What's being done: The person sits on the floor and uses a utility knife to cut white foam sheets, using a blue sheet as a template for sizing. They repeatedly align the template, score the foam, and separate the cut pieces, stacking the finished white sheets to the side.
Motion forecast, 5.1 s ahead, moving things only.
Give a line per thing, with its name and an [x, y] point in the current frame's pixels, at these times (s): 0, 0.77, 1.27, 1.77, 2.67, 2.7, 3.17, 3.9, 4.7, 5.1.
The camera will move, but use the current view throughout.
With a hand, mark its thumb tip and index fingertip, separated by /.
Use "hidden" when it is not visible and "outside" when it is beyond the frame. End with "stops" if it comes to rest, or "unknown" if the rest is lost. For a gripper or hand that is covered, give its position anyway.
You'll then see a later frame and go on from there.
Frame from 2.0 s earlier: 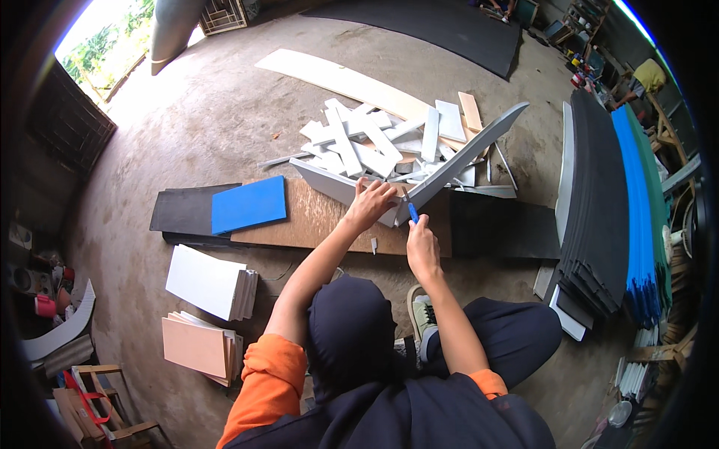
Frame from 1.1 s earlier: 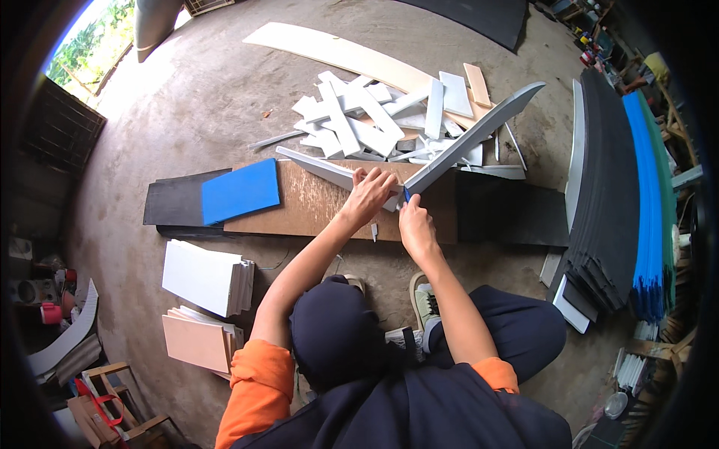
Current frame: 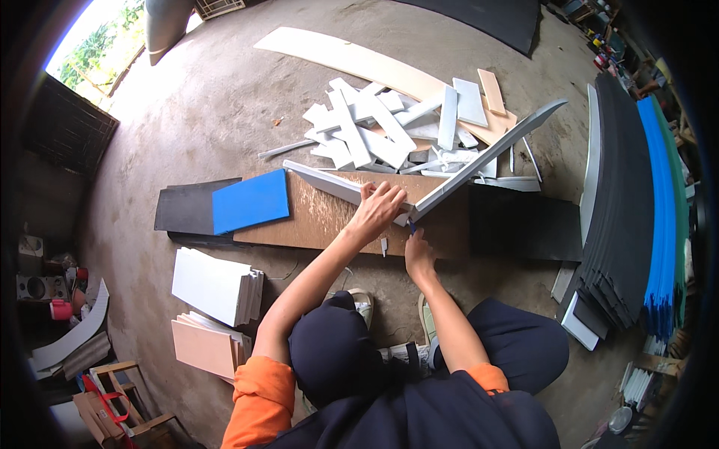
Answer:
blue utility knife: [412, 227] [469, 194] [484, 131] [453, 169] [352, 202] [349, 201] [359, 209] [359, 209] [362, 200] [367, 200]
blue template sheet: [250, 201] [250, 201] [250, 201] [250, 201] [250, 201] [250, 201] [255, 205] [261, 207] [318, 212] [323, 211]
white rectangular foam panel: [337, 185] [327, 193] [373, 201] [357, 116] [330, 210] [328, 211] [346, 181] stops
long white foam sheet: [486, 155] [443, 149] stops
left hand: [401, 209]/[402, 200] [372, 173]/[366, 157] [327, 123]/[309, 102] [315, 136]/[300, 151] [293, 229]/[281, 220] [288, 232]/[277, 225] [273, 224]/[263, 230] [261, 237]/[248, 229] [310, 242]/[291, 225] [325, 243]/[300, 229]
right hand: [411, 235]/[418, 235] [464, 199]/[473, 201] [454, 140]/[467, 121] [429, 144]/[441, 142] [366, 214]/[365, 195] [363, 212]/[361, 191] [294, 181]/[288, 165] [330, 177]/[328, 175] [381, 217]/[376, 201] [378, 222]/[376, 204]

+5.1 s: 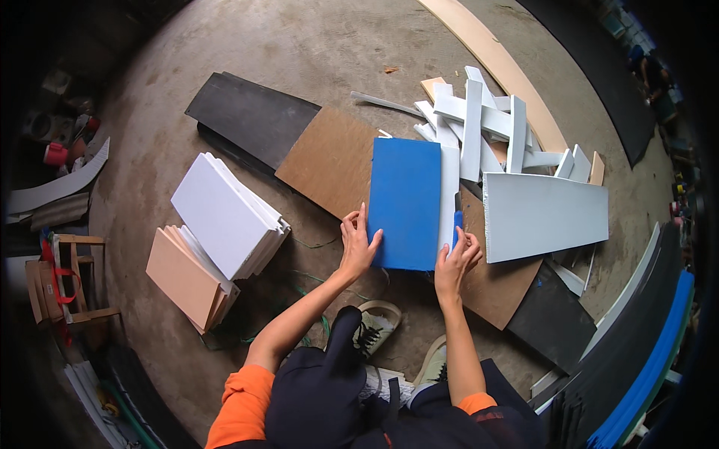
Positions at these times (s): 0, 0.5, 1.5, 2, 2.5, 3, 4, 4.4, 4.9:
blue utility knife: [458, 221] [471, 231] stops
left hand: [382, 233]/[363, 203] [390, 235]/[376, 195] [384, 231]/[377, 191] [384, 233]/[378, 180] [395, 175]/[378, 157] [395, 171]/[387, 132] [369, 265]/[379, 225] [370, 263]/[378, 224] [383, 207]/[375, 187]
right hand: [450, 246]/[461, 229] [433, 225]/[451, 205] [432, 229]/[450, 204] [433, 230]/[451, 204] [433, 230]/[452, 204] [431, 233]/[450, 206] [425, 230]/[445, 204] [426, 227]/[445, 202] [432, 228]/[449, 203]

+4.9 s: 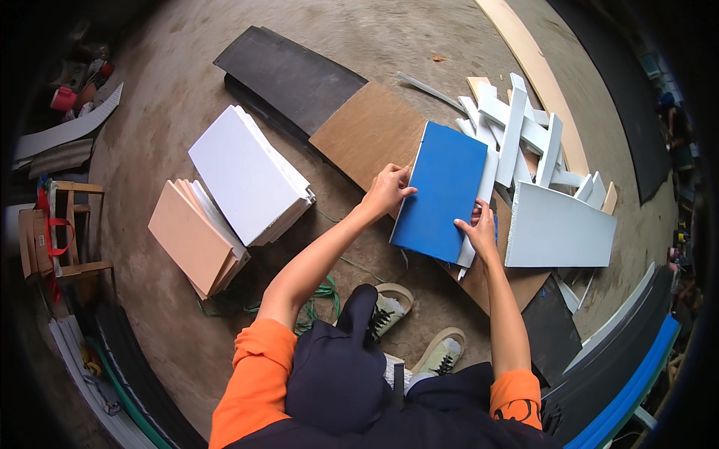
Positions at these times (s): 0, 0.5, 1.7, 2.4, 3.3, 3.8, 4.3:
blue utility knife: [495, 228] [495, 228] [495, 228] [496, 221] [501, 222] [489, 176] [478, 214]
left hand: [415, 193]/[410, 172] [429, 153]/[415, 143] [423, 205]/[438, 174] [424, 229]/[437, 186] [424, 221]/[452, 164] [433, 235]/[454, 172] [437, 235]/[457, 171]
right hand: [457, 222]/[476, 201] [456, 223]/[476, 201] [451, 223]/[474, 202] [485, 230]/[496, 219] [497, 211]/[491, 214] [486, 163]/[491, 167] [475, 193]/[477, 190]

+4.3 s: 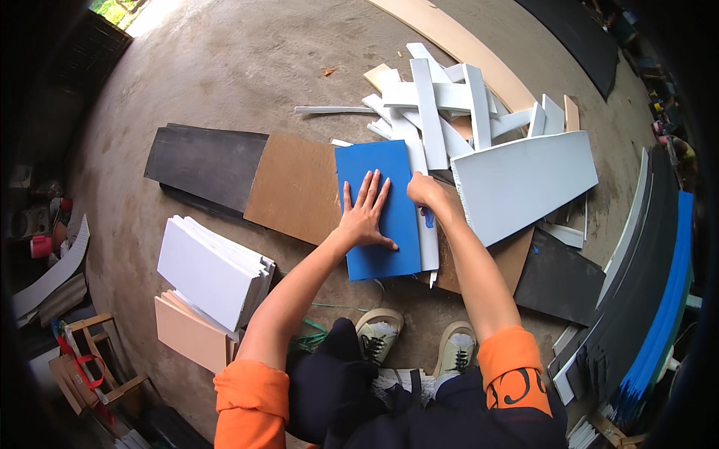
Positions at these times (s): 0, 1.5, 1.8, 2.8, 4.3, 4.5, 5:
blue utility knife: [426, 211] [432, 212] [422, 296] [417, 171] [423, 180] [422, 209] [426, 289]
right hand: [416, 189]/[420, 183] [412, 193]/[414, 189] [420, 280]/[424, 277] [408, 153]/[413, 151] [409, 158]/[412, 157] [413, 190]/[414, 193] [427, 289]/[432, 289]

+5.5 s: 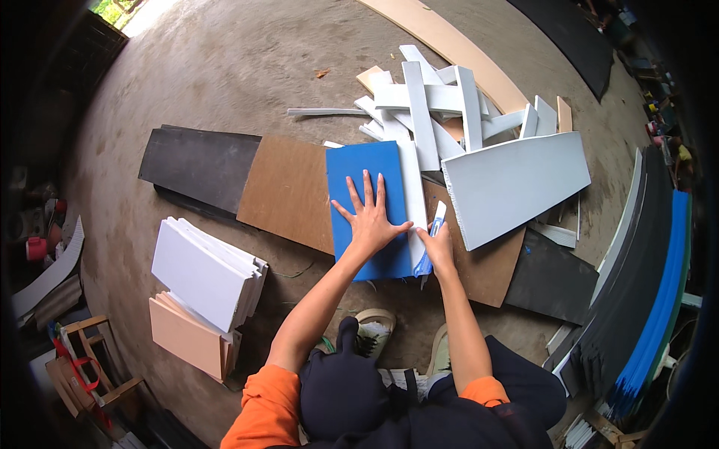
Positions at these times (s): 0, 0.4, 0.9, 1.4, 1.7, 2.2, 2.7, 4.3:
blue utility knife: [431, 238] [452, 216] [530, 244] [506, 241] [483, 234] [447, 218] [437, 210] [410, 214]
blue template sheet: [368, 210] [303, 199] [288, 217] stops
white rectangular foam panel: [413, 200] [393, 221] [458, 283] [392, 295] [397, 298] [389, 292] [386, 281] [354, 311]
left hand: [408, 227]/[377, 176] [342, 205]/[321, 173] [404, 108]/[395, 55] [400, 202]/[403, 177] [415, 205]/[415, 180] [416, 194]/[416, 174] [407, 189]/[403, 173] [435, 215]/[424, 196]
right hand: [417, 228]/[430, 226] [436, 212]/[451, 208] [515, 237]/[528, 222] [507, 250]/[512, 219] [478, 242]/[480, 231] [447, 230]/[447, 232] [437, 219]/[441, 228] [419, 241]/[428, 230]

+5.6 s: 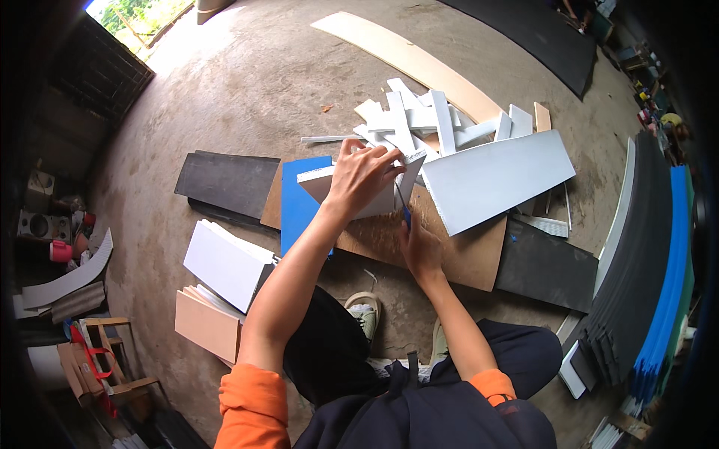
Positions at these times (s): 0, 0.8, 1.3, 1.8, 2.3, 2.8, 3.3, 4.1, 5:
blue utility knife: [407, 217] [405, 222] [419, 242] [493, 199] [517, 203] [526, 198] [419, 205] [394, 224] [398, 214]
white rectangular foam panel: [351, 191] [345, 188] [343, 199] [380, 213] [393, 218] [324, 206] [316, 167] [220, 240] [221, 268]
narrow white foam strip: [410, 177] [412, 179] [403, 176] [403, 139] [497, 112] [511, 136] [445, 122] stops
left hand: [403, 169]/[395, 160] [405, 170]/[399, 161] [398, 167]/[391, 158] [321, 139]/[313, 133] [335, 172]/[324, 163] [260, 183]/[257, 189] [282, 177]/[285, 179] [235, 280]/[229, 278] [314, 262]/[293, 249]
right hand: [404, 226]/[412, 223] [397, 232]/[406, 224] [420, 243]/[430, 242] [464, 199]/[475, 185] [499, 170]/[504, 173] [509, 179]/[516, 181] [419, 208]/[426, 195] [275, 235]/[269, 226] [411, 223]/[410, 206]

